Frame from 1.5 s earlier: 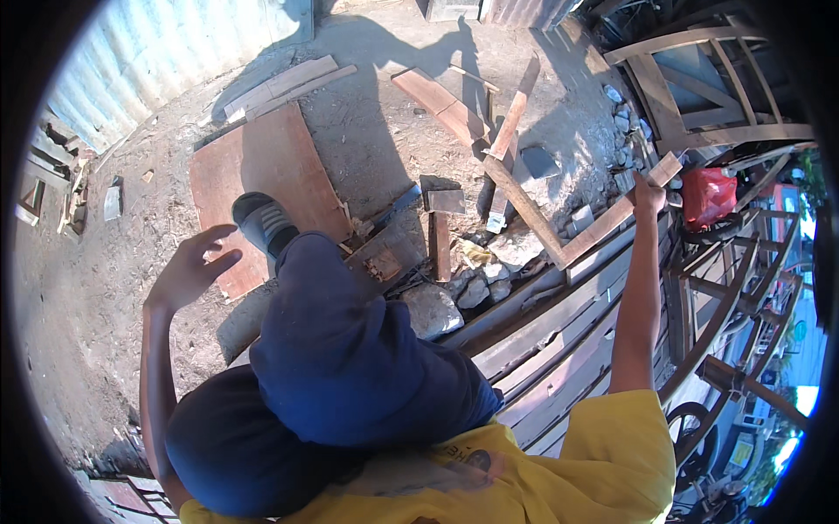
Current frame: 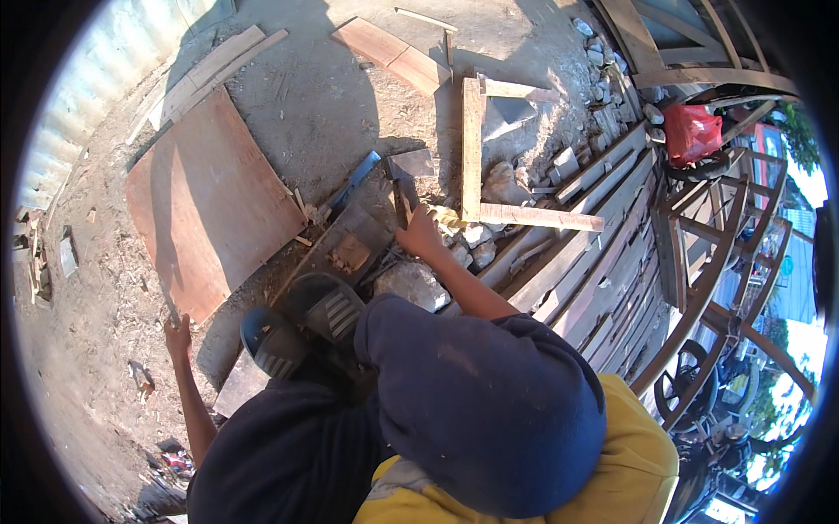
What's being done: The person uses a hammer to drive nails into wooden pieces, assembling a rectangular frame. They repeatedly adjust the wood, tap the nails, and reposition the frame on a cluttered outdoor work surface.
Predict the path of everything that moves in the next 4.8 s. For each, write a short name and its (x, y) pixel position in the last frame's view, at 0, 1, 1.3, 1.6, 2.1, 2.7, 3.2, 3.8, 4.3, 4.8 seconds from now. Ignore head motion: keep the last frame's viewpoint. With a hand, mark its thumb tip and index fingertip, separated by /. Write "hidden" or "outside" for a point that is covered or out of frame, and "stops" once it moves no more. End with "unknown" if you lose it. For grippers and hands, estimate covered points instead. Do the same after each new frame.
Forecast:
plywood sheet: (210, 210) (198, 214) (180, 227) (165, 229) (189, 227) (189, 227) (194, 232) (254, 260) (279, 249) (252, 255)
left hand: (186, 315)/(169, 318) (183, 311)/(181, 319) (165, 318)/(168, 320) (144, 317)/(149, 319) (145, 320)/(153, 322) (168, 334)/(176, 327) (185, 341)/(181, 326) (248, 373)/(260, 385) (162, 282)/(163, 283) (168, 233)/(159, 230)
right hand: (399, 229)/(421, 210) (404, 234)/(422, 211) (410, 230)/(425, 209) (409, 225)/(424, 207) (315, 207)/(317, 195) (325, 186)/(318, 192) (334, 197)/(330, 202) (410, 267)/(411, 279) (415, 230)/(409, 230) (371, 229)/(382, 226)

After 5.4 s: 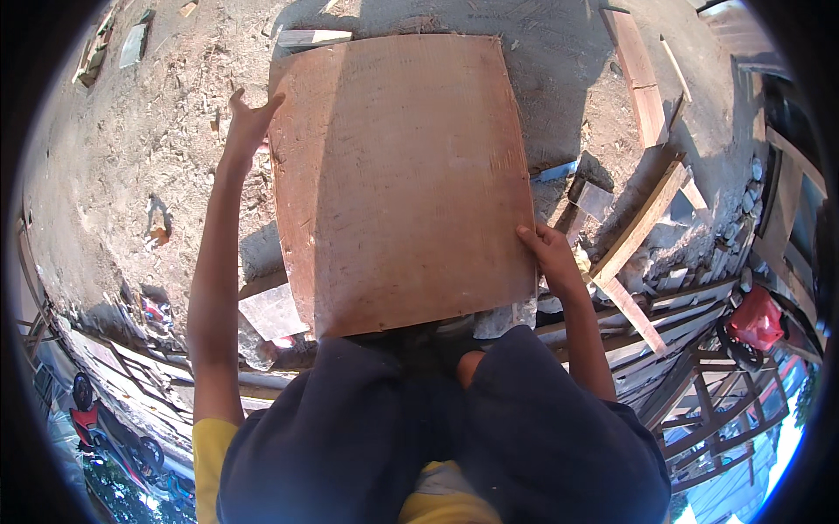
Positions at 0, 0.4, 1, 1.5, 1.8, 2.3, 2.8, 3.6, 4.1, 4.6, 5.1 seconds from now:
plywood sheet: (404, 181) (390, 185) (363, 193) (318, 143) (316, 108) (320, 122) stops
wooden-handled hatchet: (581, 219) (581, 219) (581, 219) (581, 219) (581, 219) (595, 212) (501, 88) (487, 83) (476, 92) (474, 97) (479, 90)
left hand: (283, 96)/(242, 93) (240, 295)/(230, 293) (210, 277)/(223, 245) (207, 191)/(205, 191) (203, 145)/(184, 155) (382, 157)/(342, 94) (442, 118)/(416, 49) (440, 121)/(411, 50) unknown
right hand: (520, 230)/(516, 229) (478, 265)/(471, 260) (480, 246)/(453, 238) (514, 218)/(502, 214) (551, 233)/(576, 230) (600, 220)/(590, 210) (492, 105)/(494, 115) (479, 105)/(486, 114) (466, 111)/(474, 118) (467, 124)/(478, 126) (462, 118)/(472, 120)

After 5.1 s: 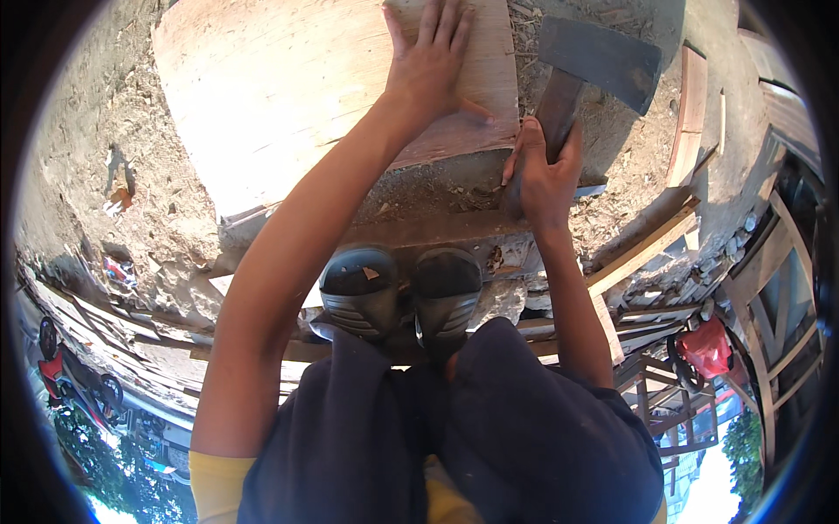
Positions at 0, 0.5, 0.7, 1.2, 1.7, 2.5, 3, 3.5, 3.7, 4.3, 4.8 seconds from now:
wooden-handled hatchet: (562, 105) (531, 102) (548, 112) (534, 101) (536, 103) (533, 9) (527, 14) outside outside outside (553, 25)
right hand: (524, 122)/(530, 123) (509, 135)/(526, 130) (512, 139)/(539, 126) (518, 136)/(537, 124) (519, 140)/(537, 122) (513, 41)/(530, 35) (520, 50)/(537, 43) (559, 2)/(572, 13) outside/(574, 6) outside (543, 52)/(549, 63)

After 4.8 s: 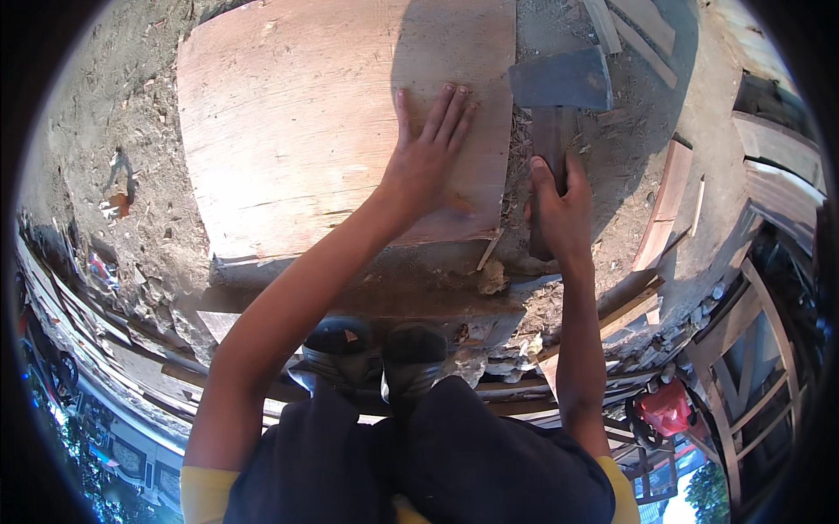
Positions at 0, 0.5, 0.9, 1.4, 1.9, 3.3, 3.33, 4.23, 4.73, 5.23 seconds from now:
plywood sheet: (346, 121) (346, 121) (346, 121) (346, 121) (346, 121) (346, 121) (346, 121) (346, 121) (348, 123) (181, 13)
wooden-handled hatchet: (551, 128) (569, 116) (556, 116) (543, 118) (546, 41) (532, 50) (541, 47) (599, 151) (591, 144) (591, 144)
left hand: (466, 207)/(468, 108) (469, 207)/(472, 110) (468, 203)/(472, 108) (469, 207)/(472, 108) (469, 206)/(472, 109) (462, 217)/(463, 121) (464, 216)/(465, 120) (473, 177)/(463, 85) (353, 23)/outside unknown
right hand: (536, 159)/(539, 167) (567, 157)/(581, 156) (551, 156)/(569, 153) (524, 157)/(538, 148) (539, 61)/(540, 73) (527, 89)/(541, 81) (531, 84)/(545, 75) (590, 186)/(597, 182) (552, 275)/(557, 265) (580, 274)/(578, 259)

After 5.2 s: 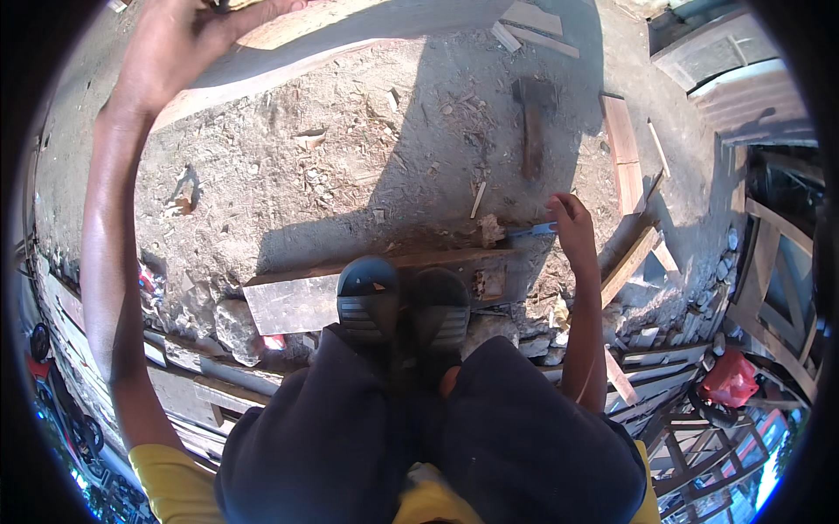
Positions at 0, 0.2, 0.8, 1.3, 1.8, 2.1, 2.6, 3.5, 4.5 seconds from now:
plywood sheet: (321, 33) (349, 96) (366, 132) stops
left hand: (321, 18)/outside (325, 144)/(326, 132) (398, 218)/(403, 186) (433, 170)/(423, 104) (435, 173)/(424, 105) stops
right hand: (564, 208)/(563, 205) (537, 221)/(537, 218) (533, 237)/(534, 233) (476, 114)/(477, 108) (474, 102)/(477, 101) (476, 99)/(476, 98) (482, 102)/(484, 97) (477, 103)/(482, 101) (463, 151)/(470, 147)

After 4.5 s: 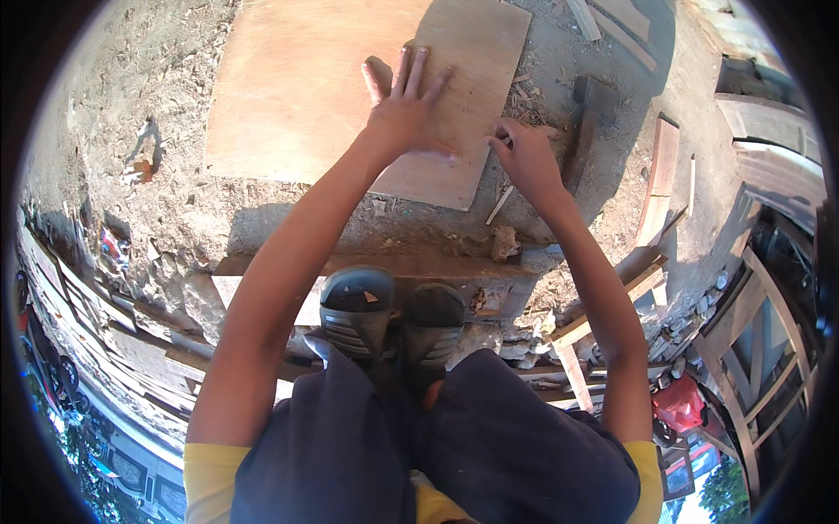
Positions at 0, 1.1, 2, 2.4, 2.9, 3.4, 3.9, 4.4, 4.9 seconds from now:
blue chisel with frayed handle: (531, 248) (531, 248) (531, 248) (531, 248) (531, 248) (537, 255) (577, 287) (593, 343) (587, 363)
right hand: (488, 140)/(496, 133) (461, 202)/(476, 206) (465, 212)/(468, 210) (466, 207)/(468, 205) (551, 174)/(577, 162) (536, 255)/(534, 230) (554, 253)/(562, 233) (571, 277)/(579, 268) (565, 293)/(599, 274)

